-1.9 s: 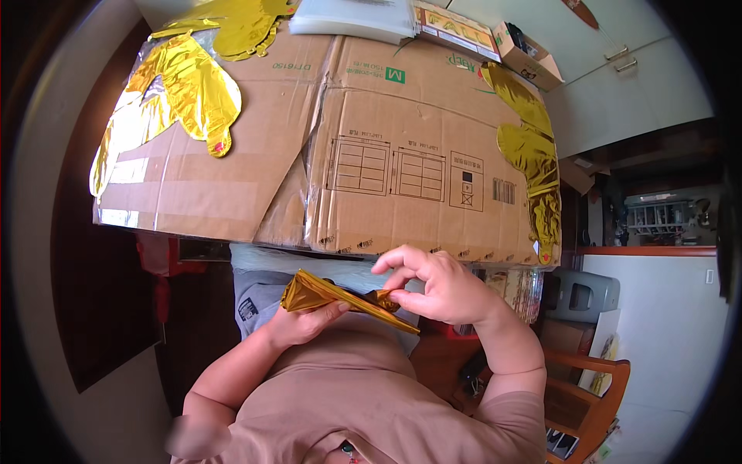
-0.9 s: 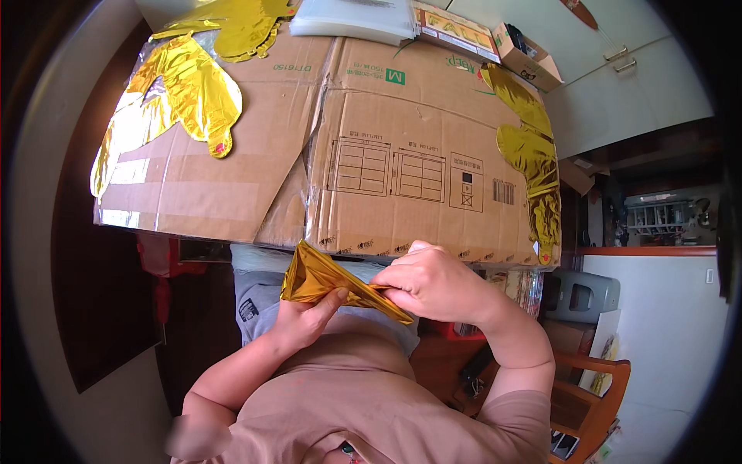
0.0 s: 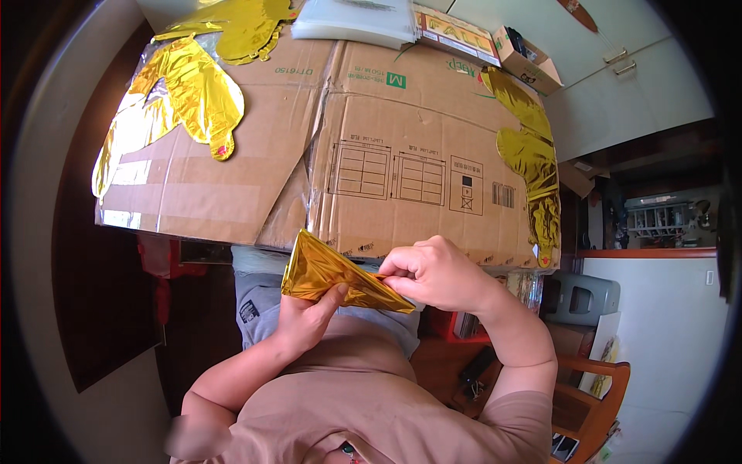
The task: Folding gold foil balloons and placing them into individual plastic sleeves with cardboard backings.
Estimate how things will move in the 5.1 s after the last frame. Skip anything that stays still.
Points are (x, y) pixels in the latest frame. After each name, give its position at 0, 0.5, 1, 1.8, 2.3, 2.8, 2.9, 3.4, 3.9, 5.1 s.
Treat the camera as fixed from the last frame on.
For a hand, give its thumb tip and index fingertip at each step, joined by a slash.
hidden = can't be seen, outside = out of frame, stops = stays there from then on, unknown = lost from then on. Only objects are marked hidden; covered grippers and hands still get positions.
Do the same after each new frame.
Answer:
folded gold foil balloon: (337, 277) (340, 268) (361, 243) (382, 204) (382, 195) (380, 202) (381, 202) (383, 208) (386, 210) (373, 201)
left hand: (345, 285)/(347, 271) (344, 275)/(346, 261) (364, 252)/(368, 237) (330, 220)/(310, 204) (344, 200)/(322, 139) (389, 213)/(396, 168) (397, 220)/(393, 165) (407, 231)/(393, 171) (396, 234)/(394, 172) (378, 229)/(360, 161)
right hand: (391, 280)/(387, 271) (393, 273)/(383, 265) (398, 226)/(395, 227) (412, 185)/(405, 174) (411, 182)/(404, 172) (403, 183)/(397, 174) (403, 184)/(396, 174) (408, 191)/(416, 168) (377, 234)/(401, 184) (388, 212)/(404, 170)

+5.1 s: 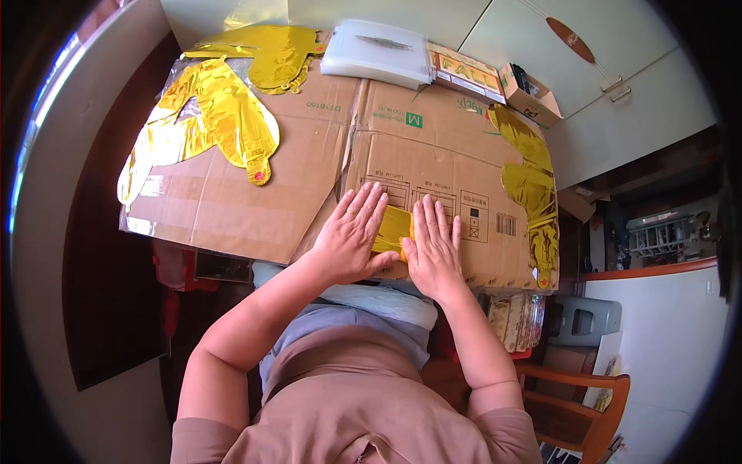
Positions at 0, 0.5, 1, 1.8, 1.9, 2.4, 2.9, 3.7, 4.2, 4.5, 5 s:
printed cardboard backing card: (465, 70) (465, 70) (465, 70) (465, 70) (465, 70) (465, 70) (465, 70) (465, 70) (465, 70) (466, 72) (531, 55)
right hand: (404, 240)/(419, 202) (413, 244)/(432, 206) (378, 258)/(402, 211) (413, 265)/(427, 219) (425, 256)/(432, 216) (423, 257)/(431, 223) (418, 259)/(426, 216) (448, 211)/(448, 194) (465, 92)/(472, 76) (466, 99)/(467, 96) (536, 84)/(535, 87)

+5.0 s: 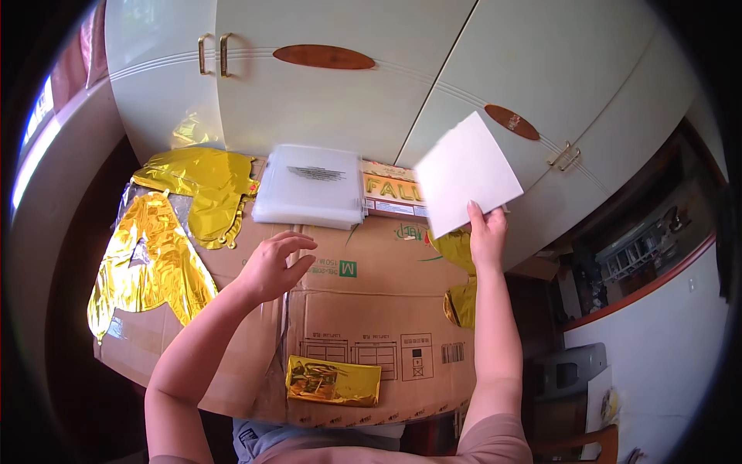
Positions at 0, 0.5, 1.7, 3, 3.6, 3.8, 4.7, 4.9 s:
printed cardboard backing card: (466, 175) (355, 287) (172, 423) (165, 418) (168, 417) (171, 418) (173, 430) (189, 417)
left hand: (313, 258)/(313, 244) (316, 256)/(331, 252) (143, 393)/(148, 384) (146, 395)/(154, 396) (150, 400)/(157, 399) (152, 401)/(156, 398) (139, 384)/(137, 379) (134, 387)/(128, 374)
right hand: (474, 200)/(474, 201) (407, 300)/(398, 299) (211, 412)/(215, 419) (207, 413)/(225, 426) (208, 411)/(225, 426) (209, 415)/(226, 429) (216, 424)/(239, 436) (243, 417)/(252, 428)

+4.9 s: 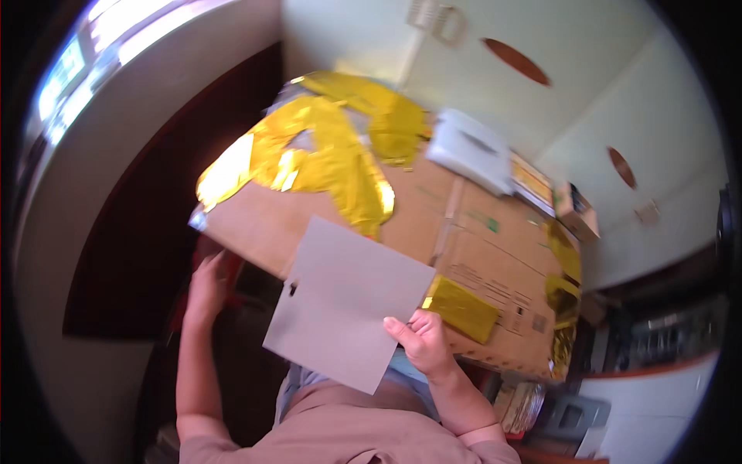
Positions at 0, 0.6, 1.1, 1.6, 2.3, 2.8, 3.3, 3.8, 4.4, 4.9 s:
printed cardboard backing card: (348, 303) (532, 273) (521, 245) (498, 241) (495, 277) (486, 287) (487, 282) (488, 279) (504, 263) (510, 280)
clear plastic sleeve: hidden hidden (474, 154) (485, 197) (479, 228) (473, 250) (473, 257) (474, 255) (496, 246) (505, 261)
left hand: (220, 272)/(220, 257) (385, 152)/(390, 131) (466, 158)/(464, 150) (462, 173)/(492, 169) (467, 223)/(466, 221) (445, 242)/(444, 242) (448, 242)/(444, 238) (450, 234)/(444, 229) (473, 232)/(472, 227) (484, 250)/(483, 245)
right hand: (388, 320)/(389, 334) (547, 302)/(547, 293) (537, 272)/(536, 263) (516, 259)/(513, 251) (508, 297)/(505, 297) (503, 305)/(502, 305) (499, 303)/(491, 303) (496, 305)/(488, 300) (499, 284)/(494, 282) (512, 311)/(505, 314)

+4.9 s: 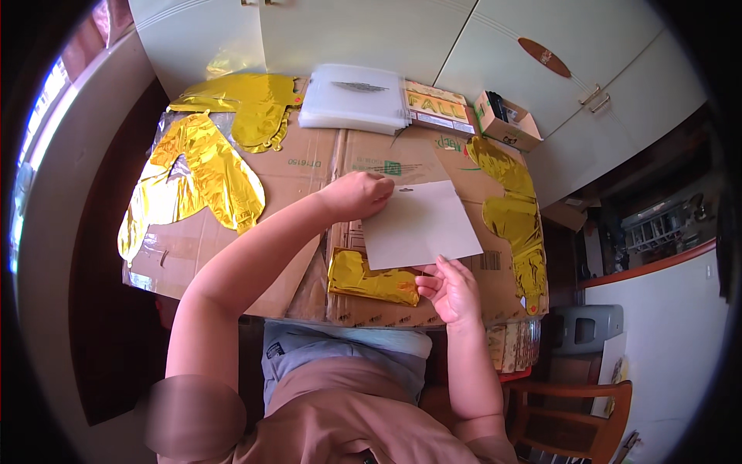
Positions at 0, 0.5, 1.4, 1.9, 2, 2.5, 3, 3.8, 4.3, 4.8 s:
folded gold foil balloon: (372, 280) (372, 280) (360, 274) (351, 336) (351, 336) (355, 339) (425, 265) (423, 268) (421, 262) (420, 262)
printed cardboard backing card: (419, 224) (434, 233) (438, 255) stops
clear plastic sleeve: (414, 203) (435, 206) (414, 221) stops
left hand: (388, 198)/(384, 194) (419, 199)/(415, 194) (333, 338)/(339, 331) (340, 327)/(353, 321) (341, 330)/(351, 324) (332, 337)/(343, 333) (405, 259)/(411, 260) (393, 298)/(403, 262) (399, 285)/(416, 263) (399, 283)/(409, 266)
right hand: (443, 256)/(437, 261) (446, 277)/(438, 283) (361, 313)/(367, 249) (361, 354)/(344, 305) (363, 359)/(347, 306) (395, 339)/(404, 289) (453, 256)/(446, 236) (440, 254)/(437, 235) stops

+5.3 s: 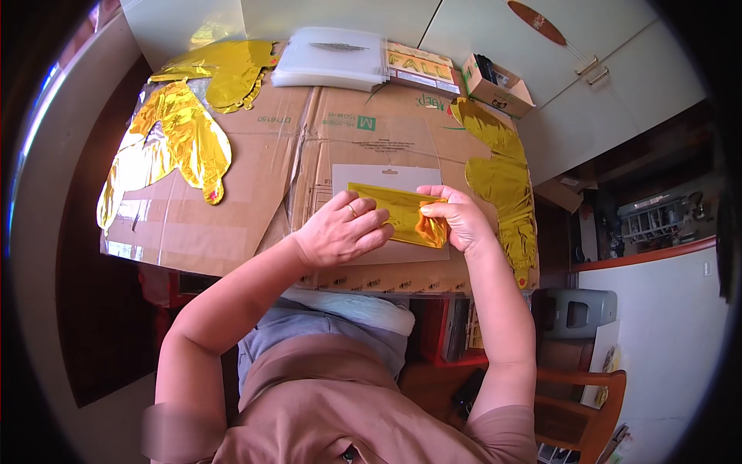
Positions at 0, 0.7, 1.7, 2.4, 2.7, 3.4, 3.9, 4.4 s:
left hand: (373, 237)/(391, 225) (367, 235)/(381, 224) (359, 249)/(382, 242) (379, 240)/(381, 230) (385, 239)/(395, 207) (400, 247)/(402, 205) (398, 245)/(400, 200) (363, 198)/(366, 187)
right hand: (423, 207)/(419, 191) (424, 205)/(418, 186) (416, 212)/(410, 200) (417, 209)/(413, 197) (427, 204)/(431, 182) (427, 229)/(443, 202) (401, 229)/(415, 201) (399, 232)/(414, 204)

